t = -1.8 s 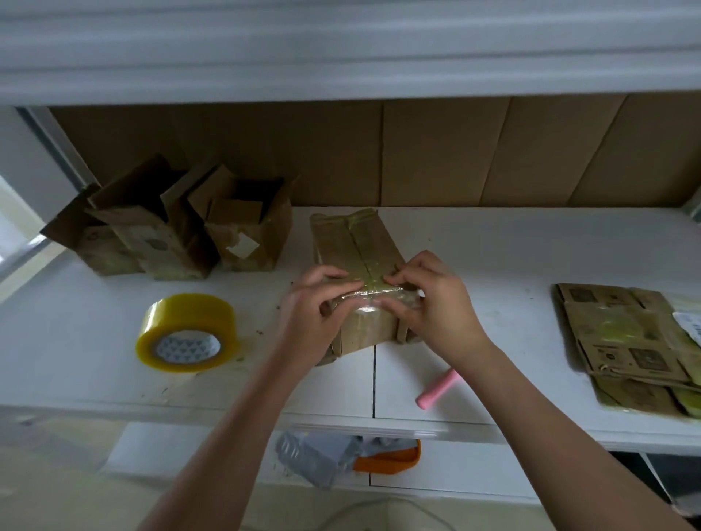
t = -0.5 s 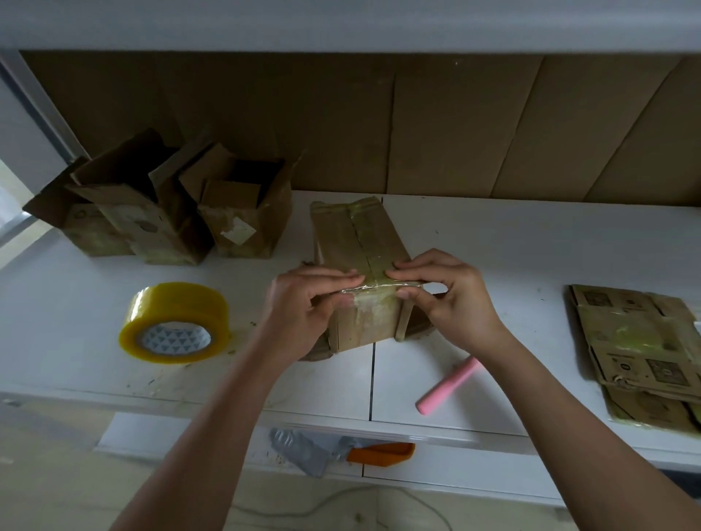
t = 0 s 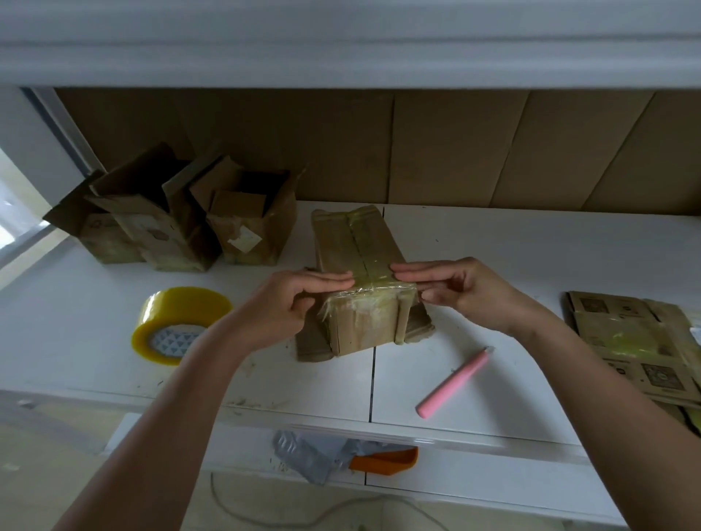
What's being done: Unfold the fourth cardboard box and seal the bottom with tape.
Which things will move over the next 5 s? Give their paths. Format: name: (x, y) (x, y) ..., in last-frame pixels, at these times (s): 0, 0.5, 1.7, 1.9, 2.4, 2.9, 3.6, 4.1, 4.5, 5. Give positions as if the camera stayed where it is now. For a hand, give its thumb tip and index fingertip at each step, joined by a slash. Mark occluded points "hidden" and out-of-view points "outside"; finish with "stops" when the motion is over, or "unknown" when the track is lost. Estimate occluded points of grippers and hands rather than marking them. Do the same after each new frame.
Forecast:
small brown cardboard box: (361, 282) (359, 281) (364, 295) (374, 273) (368, 271) (366, 284) (359, 280) stops
yellowish packing tape roll: (180, 324) (180, 324) (180, 324) (180, 324) (180, 324) (180, 324) (180, 324) (145, 330) (114, 330) (94, 331)
left hand: (310, 306)/(355, 281) (342, 310)/(350, 278) (326, 252)/(303, 229) (310, 258)/(299, 232) (341, 295)/(343, 273) (342, 298)/(348, 281) (231, 276)/(242, 264) (182, 301)/(185, 293) (152, 304)/(155, 293) (138, 332)/(152, 296)
right hand: (425, 297)/(396, 273) (403, 299)/(397, 278) (408, 263)/(418, 264) (415, 261)/(425, 232) (376, 314)/(387, 279) (398, 302)/(392, 289) (361, 284)/(354, 265) (251, 334)/(244, 318) (239, 337)/(227, 332) (255, 343)/(234, 341)

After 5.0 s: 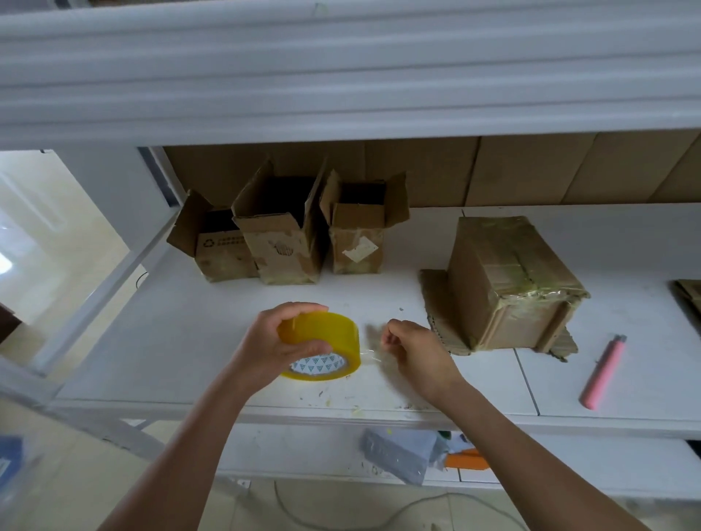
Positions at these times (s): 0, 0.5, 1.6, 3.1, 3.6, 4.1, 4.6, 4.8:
small brown cardboard box: (509, 287) (509, 287) (509, 287) (509, 287) (507, 272) (489, 274) stops
yellowish packing tape roll: (319, 346) (406, 314) (479, 309) (478, 326) (471, 337) (454, 349) stops
left hand: (335, 345)/(327, 309) (388, 319)/(376, 275) (498, 313)/(481, 261) (507, 318)/(478, 273) (472, 286)/(479, 290) (465, 299)/(466, 305) stops
right hand: (403, 348)/(389, 348) (475, 281)/(465, 284) (612, 279)/(612, 274) (545, 305)/(541, 275) (514, 297)/(514, 278) (488, 289)/(515, 283) (601, 309)/(592, 287) (610, 376)/(593, 360)

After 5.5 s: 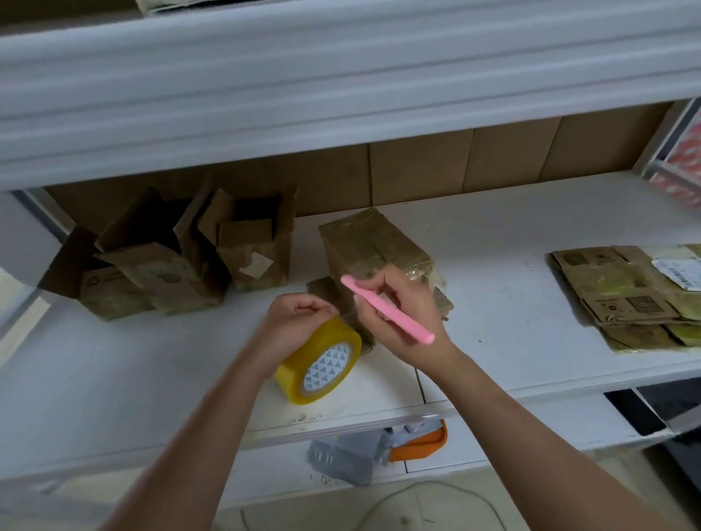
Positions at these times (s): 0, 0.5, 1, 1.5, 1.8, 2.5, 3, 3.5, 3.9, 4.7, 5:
yellowish packing tape roll: (319, 360) (312, 363) (304, 361) (306, 367) (306, 366) (208, 371) (211, 366) (212, 356) stops
pink utility knife: (387, 309) (384, 330) (480, 290) (472, 343) stops
left hand: (337, 305)/(341, 309) (327, 305)/(329, 308) (313, 303)/(313, 313) (330, 313)/(330, 322) (320, 313)/(316, 287) (226, 378)/(220, 336) (250, 346)/(248, 318) (339, 289)/(345, 280) (360, 286)/(356, 276) (382, 294)/(374, 275) (372, 292)/(374, 273)
right hand: (360, 297)/(364, 290) (362, 313)/(367, 322) (447, 266)/(444, 266) (409, 343)/(401, 336) (332, 324)/(337, 340) (286, 346)/(302, 367) (297, 360)/(308, 332) (433, 268)/(413, 254) (422, 274)/(405, 265) (401, 292)/(415, 277) (409, 284)/(409, 271)

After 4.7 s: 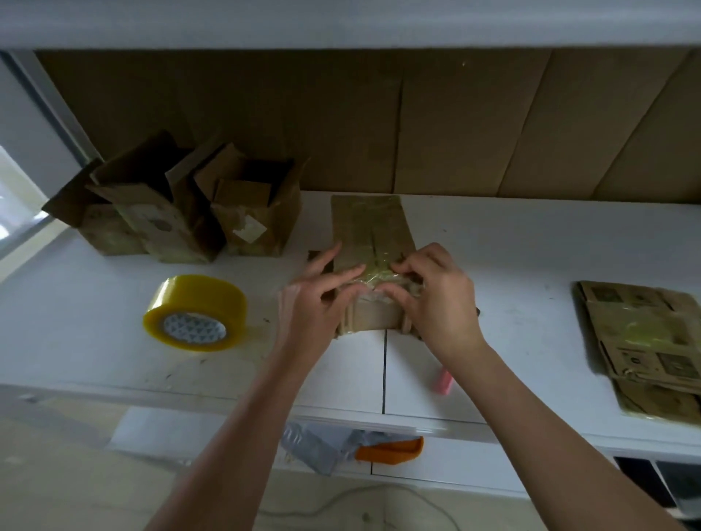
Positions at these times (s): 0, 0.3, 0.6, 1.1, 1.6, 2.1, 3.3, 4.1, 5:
small brown cardboard box: (373, 263) (373, 264) (373, 264) (372, 264) (372, 264) (372, 265) (368, 262) (374, 242) (394, 258)
left hand: (361, 285)/(357, 263) (351, 281)/(357, 260) (352, 290)/(356, 261) (319, 300)/(364, 267) (352, 295)/(358, 263) (348, 295)/(357, 263) (353, 284)/(355, 261) (341, 248)/(345, 224) (328, 269)/(348, 271)
right hand: (383, 288)/(402, 275) (394, 281)/(397, 267) (398, 284)/(402, 264) (430, 287)/(404, 266) (404, 291)/(408, 271) (402, 296)/(408, 273) (367, 262)/(396, 272) (407, 248)/(405, 229) (452, 276)/(430, 255)

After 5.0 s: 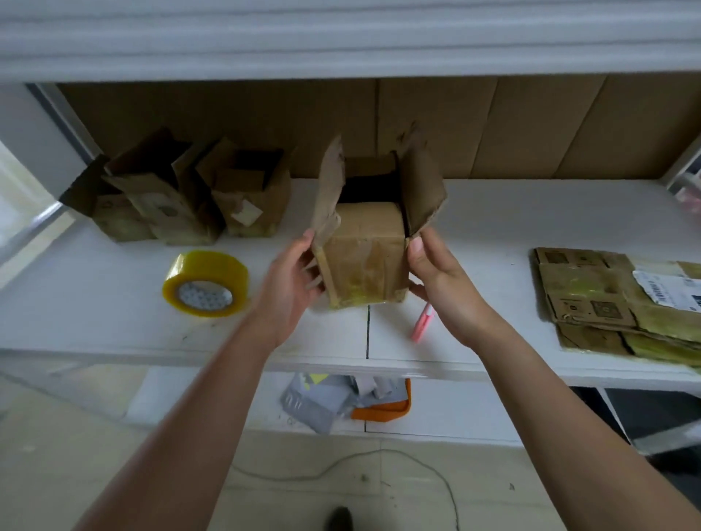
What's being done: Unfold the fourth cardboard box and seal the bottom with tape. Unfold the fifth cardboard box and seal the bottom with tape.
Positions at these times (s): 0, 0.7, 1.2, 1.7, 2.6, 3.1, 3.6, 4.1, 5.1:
small brown cardboard box: (370, 228) (3, 229) (20, 268) (22, 257) hidden hidden hidden hidden hidden
cardboard box with old yellow tape and white label: (624, 293) (624, 293) (624, 293) (624, 293) (624, 293) (624, 293) (611, 294) (615, 233) (510, 264)
left hand: (315, 235)/(332, 238) outside/(13, 227) outside/(22, 253) outside/(11, 233) (459, 267)/(472, 227) (654, 335)/(662, 276) (671, 331)/(669, 304) (681, 191)/(695, 197) (548, 236)/(532, 220)
right hand: (411, 235)/(397, 222) (91, 237)/(110, 215) (68, 278)/(94, 255) (74, 264)/(106, 244) (500, 325)/(539, 274) outside outside outside (689, 201)/(617, 194)

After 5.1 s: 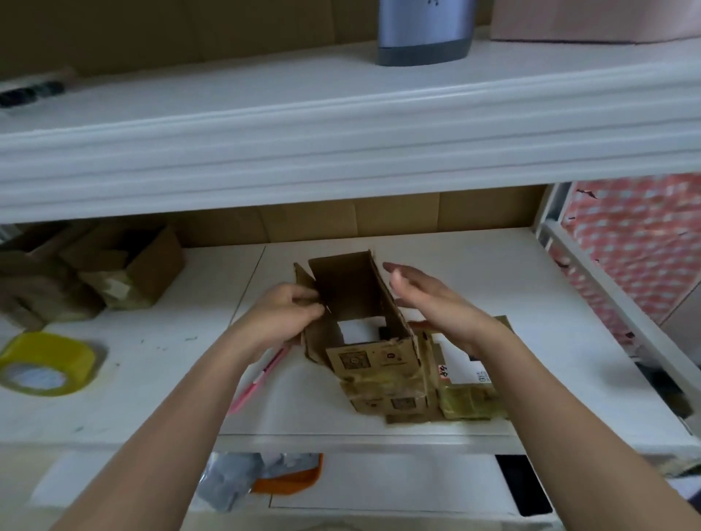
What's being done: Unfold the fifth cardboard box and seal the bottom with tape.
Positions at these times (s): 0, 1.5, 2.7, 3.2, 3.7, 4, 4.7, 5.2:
cardboard box with old yellow tape and white label: (359, 323) (331, 314) (266, 287) (208, 332) (298, 323) (303, 324) (296, 324) (278, 329)
left hand: (321, 304)/(323, 287) (285, 310)/(281, 292) (218, 275)/(195, 231) (153, 319)/(146, 296) (254, 317)/(244, 287) (254, 318)/(246, 288) (220, 313)/(221, 290) (53, 372)/(37, 347)
right hand: (386, 273)/(381, 262) (358, 317)/(341, 343) (300, 286)/(304, 269) (241, 305)/(241, 291) (333, 297)/(337, 281) (332, 304)/(340, 292) (330, 298)/(345, 274) (167, 365)/(158, 361)

